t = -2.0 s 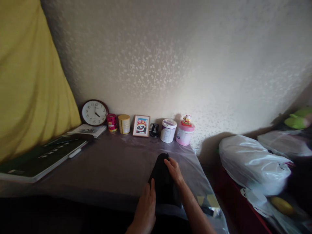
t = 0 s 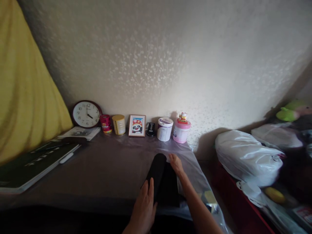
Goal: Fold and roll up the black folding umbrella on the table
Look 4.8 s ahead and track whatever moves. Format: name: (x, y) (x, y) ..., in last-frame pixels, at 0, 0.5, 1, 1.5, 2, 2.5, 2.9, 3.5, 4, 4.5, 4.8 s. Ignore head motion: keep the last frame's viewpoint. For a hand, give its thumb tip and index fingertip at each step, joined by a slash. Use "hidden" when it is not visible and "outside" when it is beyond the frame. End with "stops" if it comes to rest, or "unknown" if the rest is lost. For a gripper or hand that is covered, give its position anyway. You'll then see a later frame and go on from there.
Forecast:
left hand: (150, 202)/(152, 180) (145, 208)/(152, 179) (145, 207)/(151, 180) (145, 207)/(152, 180) (145, 204)/(146, 184) (146, 203)/(156, 180) (143, 203)/(151, 181) (142, 203)/(150, 180) stops
right hand: (170, 154)/(166, 157) (173, 168)/(171, 171) (166, 164)/(164, 163) (156, 162)/(157, 159) (151, 164)/(149, 163) (152, 164)/(149, 164) (152, 172)/(148, 172) (163, 154)/(160, 155) (171, 165)/(170, 165) (163, 166)/(163, 162) (159, 163)/(160, 158)

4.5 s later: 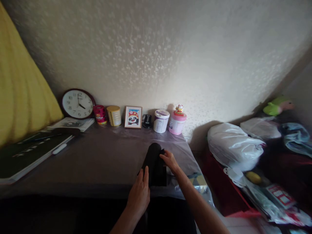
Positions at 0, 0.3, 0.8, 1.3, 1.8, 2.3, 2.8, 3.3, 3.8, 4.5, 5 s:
right hand: (160, 155)/(160, 151) (157, 153)/(157, 148) (149, 153)/(149, 148) (148, 156)/(146, 149) (148, 163)/(144, 160) (153, 144)/(150, 143) (167, 153)/(164, 153) (160, 155)/(156, 153) (157, 156)/(151, 151) (153, 160)/(148, 160) (147, 158)/(145, 160)

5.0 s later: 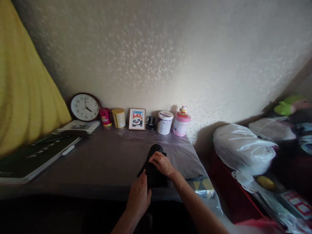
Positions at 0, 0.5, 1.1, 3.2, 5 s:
right hand: (151, 161)/(149, 162) (148, 160)/(144, 162) (150, 153)/(146, 153) (148, 153)/(154, 148) (158, 154)/(156, 154)

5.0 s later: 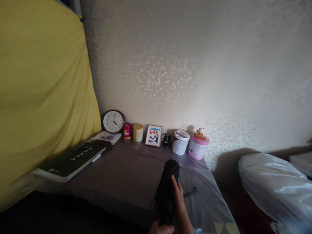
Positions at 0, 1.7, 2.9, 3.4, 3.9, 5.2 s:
black folding umbrella: (167, 189) (171, 191) (169, 194) (167, 197) (169, 200) (163, 194)
right hand: (173, 178)/(171, 177) (175, 177)/(171, 177) (169, 180)/(171, 177) (169, 180)/(168, 179) (171, 181)/(168, 182) (164, 190)/(165, 182)

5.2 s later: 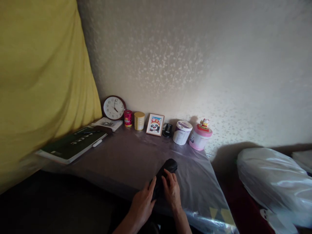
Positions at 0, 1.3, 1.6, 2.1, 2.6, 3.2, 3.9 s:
black folding umbrella: (162, 180) (160, 181) (157, 182) (159, 180) (160, 180) (159, 181) (154, 175)
left hand: (151, 199)/(156, 177) (147, 204)/(153, 181) (143, 207)/(149, 183) (144, 207)/(153, 183) (143, 205)/(153, 183) (145, 199)/(148, 181) (131, 192)/(140, 170)
right hand: (164, 177)/(166, 169) (157, 172)/(155, 176) (163, 166)/(160, 166) (158, 175)/(152, 170) (173, 179)/(169, 176) (188, 184)/(184, 182) (188, 185)/(185, 183)

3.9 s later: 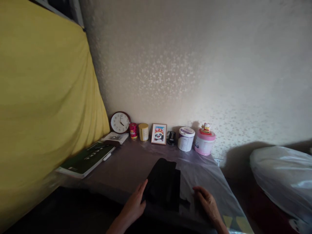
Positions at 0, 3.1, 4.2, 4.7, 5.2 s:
black folding umbrella: (162, 183) (184, 180) (185, 187) (187, 191) (187, 190)
left hand: (140, 201)/(147, 179) (178, 199)/(177, 175) (169, 201)/(166, 178) (168, 207)/(167, 183) (168, 209)/(169, 185)

